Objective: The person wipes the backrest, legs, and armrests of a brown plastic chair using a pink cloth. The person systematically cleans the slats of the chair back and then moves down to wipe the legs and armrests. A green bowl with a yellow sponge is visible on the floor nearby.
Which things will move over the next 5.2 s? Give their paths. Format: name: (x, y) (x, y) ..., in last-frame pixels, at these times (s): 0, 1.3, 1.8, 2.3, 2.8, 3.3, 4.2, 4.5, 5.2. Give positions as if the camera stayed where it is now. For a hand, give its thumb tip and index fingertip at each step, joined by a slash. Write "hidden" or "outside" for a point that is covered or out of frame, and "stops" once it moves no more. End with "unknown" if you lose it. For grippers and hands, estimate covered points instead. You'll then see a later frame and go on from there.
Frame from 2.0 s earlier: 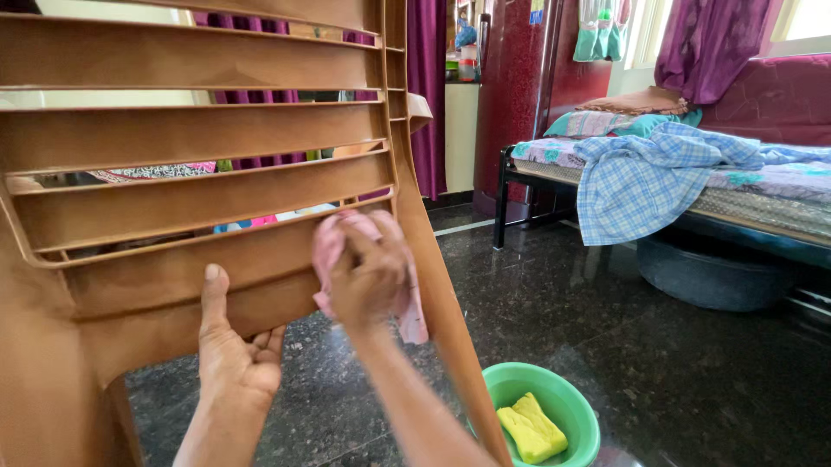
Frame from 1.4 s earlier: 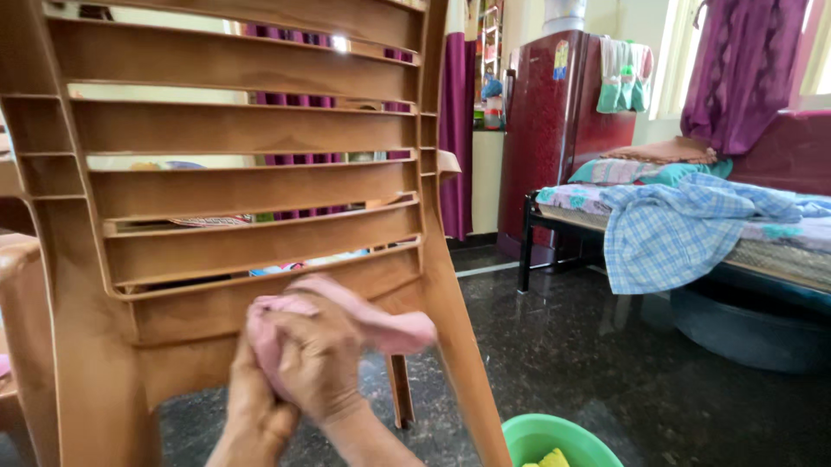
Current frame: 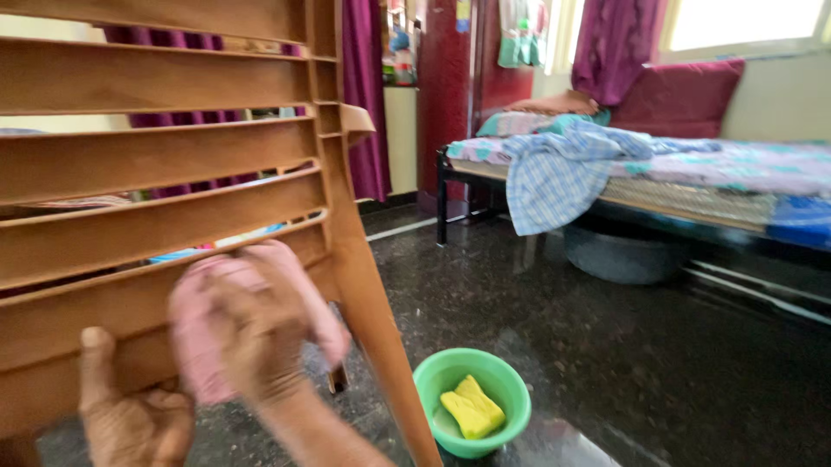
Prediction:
brown plastic chair: (162, 221) (206, 246) (179, 242) (146, 241) (121, 246) (122, 199) (163, 139) (173, 143) (188, 151)
pink cloth: (247, 305) (313, 295) (303, 287) (337, 271) (307, 271) (208, 269) (335, 206) (337, 210) (328, 237)
left hand: (89, 337)/(116, 315) (117, 357)/(143, 331) (91, 358)/(115, 324) (74, 360)/(116, 319) (51, 366)/(90, 334) (85, 348)/(127, 328) (299, 175)/(288, 115) (310, 193)/(298, 151) (311, 218)/(297, 154)
right hand: (209, 301)/(206, 285) (253, 299)/(262, 287) (278, 280)/(271, 276) (294, 261)/(289, 260) (276, 265)/(264, 273) (226, 242)/(207, 245) (339, 167)/(340, 157) (345, 157)/(345, 136) (334, 197)/(329, 167)

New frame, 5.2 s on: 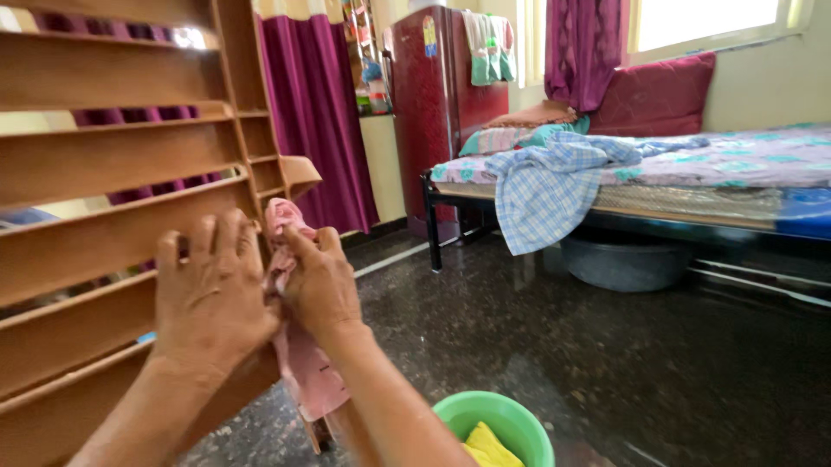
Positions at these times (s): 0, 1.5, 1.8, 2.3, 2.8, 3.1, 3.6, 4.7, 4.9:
brown plastic chair: (123, 246) (140, 233) (117, 247) (125, 243) (141, 235) (115, 246) (114, 246) (107, 233) (108, 237)
pink cloth: (295, 305) (301, 317) (306, 320) (322, 297) (336, 260) (341, 295) (316, 170) (387, 315) (312, 264)
left hand: (271, 291)/(247, 227) (249, 296)/(246, 237) (255, 296)/(249, 238) (260, 296)/(250, 241) (269, 297)/(251, 236) (266, 293)/(256, 234) (265, 292)/(247, 236) (265, 283)/(248, 227) (264, 298)/(255, 234)
right hand: (295, 263)/(287, 232) (299, 275)/(298, 264) (305, 278)/(298, 257) (263, 210)/(274, 182) (300, 192)/(283, 173) (289, 184)/(286, 182) (303, 163)/(301, 153) (303, 203)/(281, 174) (286, 178)/(279, 181)

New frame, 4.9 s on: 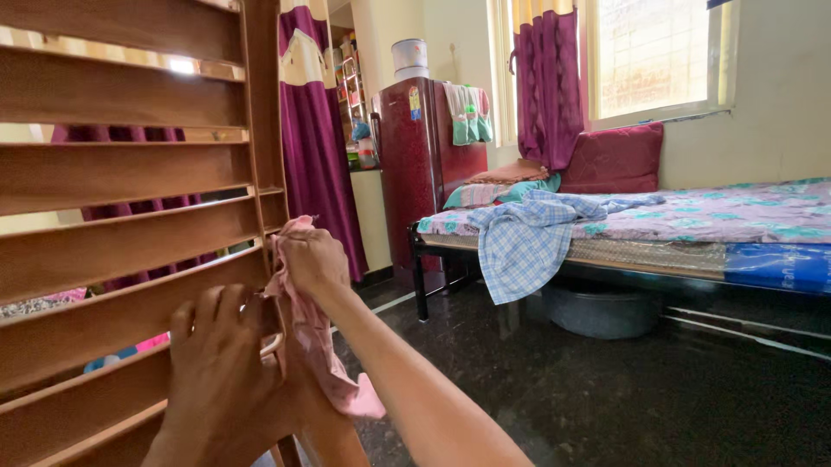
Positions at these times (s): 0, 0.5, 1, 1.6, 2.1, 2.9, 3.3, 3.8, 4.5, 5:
brown plastic chair: (130, 311) (133, 309) (143, 309) (135, 314) (122, 316) (105, 174) (138, 178) (156, 170) (172, 183) (154, 252)
pink cloth: (312, 324) (340, 337) (296, 323) (294, 313) (302, 302) (266, 222) (256, 201) (232, 9) (265, 145) (301, 255)
left hand: (269, 362)/(263, 301) (267, 360)/(257, 293) (265, 367)/(253, 307) (269, 363)/(261, 301) (270, 367)/(259, 305) (217, 253)/(180, 202) (210, 254)/(177, 203) (203, 232)/(191, 201) (200, 227)/(191, 212) (214, 231)/(200, 214)
right hand: (289, 245)/(282, 248) (289, 242)/(268, 217) (268, 216)/(265, 212) (276, 218)/(269, 203) (282, 227)/(271, 219) (251, 135)/(274, 84) (241, 190)/(238, 144) (223, 46)/outside (253, 160)/(251, 133) (258, 141)/(253, 104)

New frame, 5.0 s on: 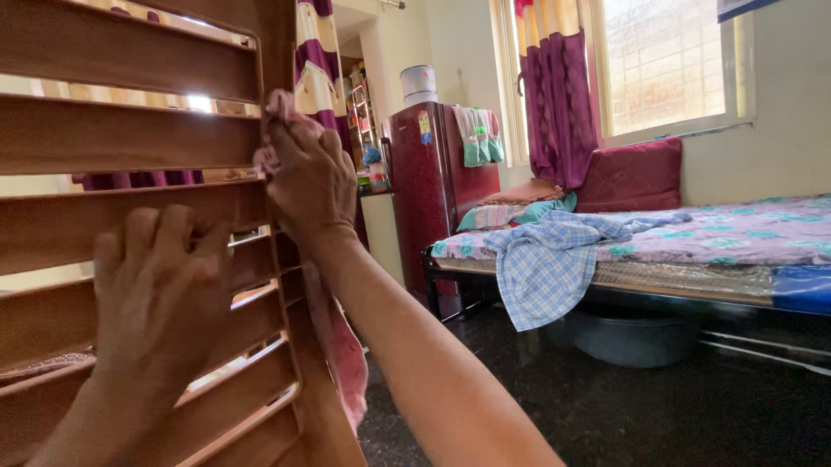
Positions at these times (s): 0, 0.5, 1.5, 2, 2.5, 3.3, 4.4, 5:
brown plastic chair: (162, 285) (135, 300) (101, 305) (96, 310) (114, 350) (64, 380) (66, 382) (80, 366)
pink cloth: (318, 285) (330, 323) (295, 317) (294, 319) (305, 349) (321, 415) (311, 465) outside
left hand: (227, 261)/(214, 244) (227, 248)/(214, 243) (222, 244)/(221, 227) (228, 245)/(223, 232) (225, 260)/(219, 231) (181, 434)/(182, 384) (182, 464)/(172, 417) (189, 458)/(180, 430)
right hand: (276, 166)/(272, 127) (315, 225)/(295, 202) (303, 331)/(300, 315) (298, 333)/(294, 324) (312, 362)/(306, 344) (310, 434)/(312, 398) (274, 448)/(256, 418) (252, 457)/(246, 434)

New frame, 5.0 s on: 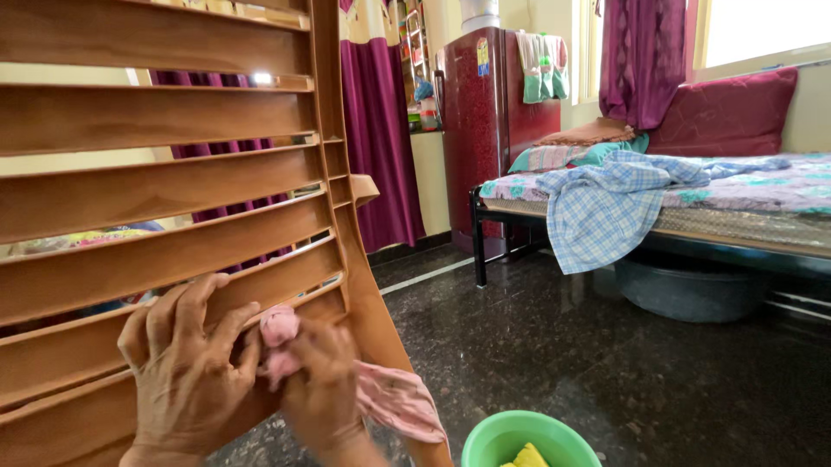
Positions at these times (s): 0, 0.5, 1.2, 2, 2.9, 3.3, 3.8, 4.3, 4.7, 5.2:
brown plastic chair: (169, 253) (172, 276) (157, 330) (157, 330) (194, 294) (213, 276) (209, 268) (195, 275) (198, 280) (204, 284)
pink cloth: (325, 363) (350, 343) (311, 275) (237, 364) (270, 322) (163, 409) (140, 416) (182, 395) (180, 400) (146, 428)
left hand: (258, 334)/(251, 310) (257, 346)/(260, 317) (283, 318)/(309, 327) (100, 406)/(17, 380) (132, 355)/(124, 369) (162, 325)/(160, 341) (150, 328)/(141, 354) (136, 330)/(121, 369) (141, 335)/(131, 373) (135, 344)/(136, 360)
right hand: (310, 343)/(304, 323) (341, 340)/(333, 322) (344, 205)/(330, 201) (230, 382)/(263, 333) (268, 333)/(300, 291) (183, 380)/(185, 351) (185, 382)/(180, 360) (224, 362)/(227, 343) (223, 383)/(212, 366) (165, 428)/(155, 391)

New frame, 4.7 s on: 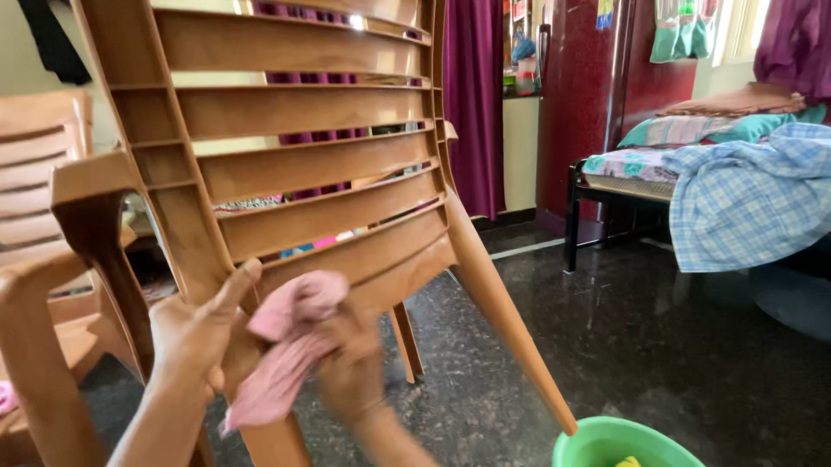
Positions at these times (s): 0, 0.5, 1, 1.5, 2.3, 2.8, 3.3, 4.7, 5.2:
brown plastic chair: (305, 221) (311, 225) (310, 223) (323, 246) (320, 268) (322, 291) (349, 316) (336, 284) (364, 285)
pink cloth: (288, 337) (260, 359) (298, 313) (385, 291) (382, 319) (380, 362) (390, 383) (420, 362) (433, 371)
left hand: (256, 267)/(245, 303) (252, 274)/(250, 291) (242, 272)/(243, 280) (254, 302)/(253, 337) (234, 326)/(238, 309) (237, 362)/(206, 346) (285, 428)/(261, 417) (433, 354)/(411, 341) (464, 376)/(440, 347)
right hand: (327, 327)/(318, 308) (276, 362)/(269, 323) (312, 303)/(304, 278) (413, 277)/(418, 253) (401, 320)/(395, 296) (390, 363)/(384, 342) (403, 391)/(394, 364) (454, 319)/(450, 322) (453, 347)/(449, 340)

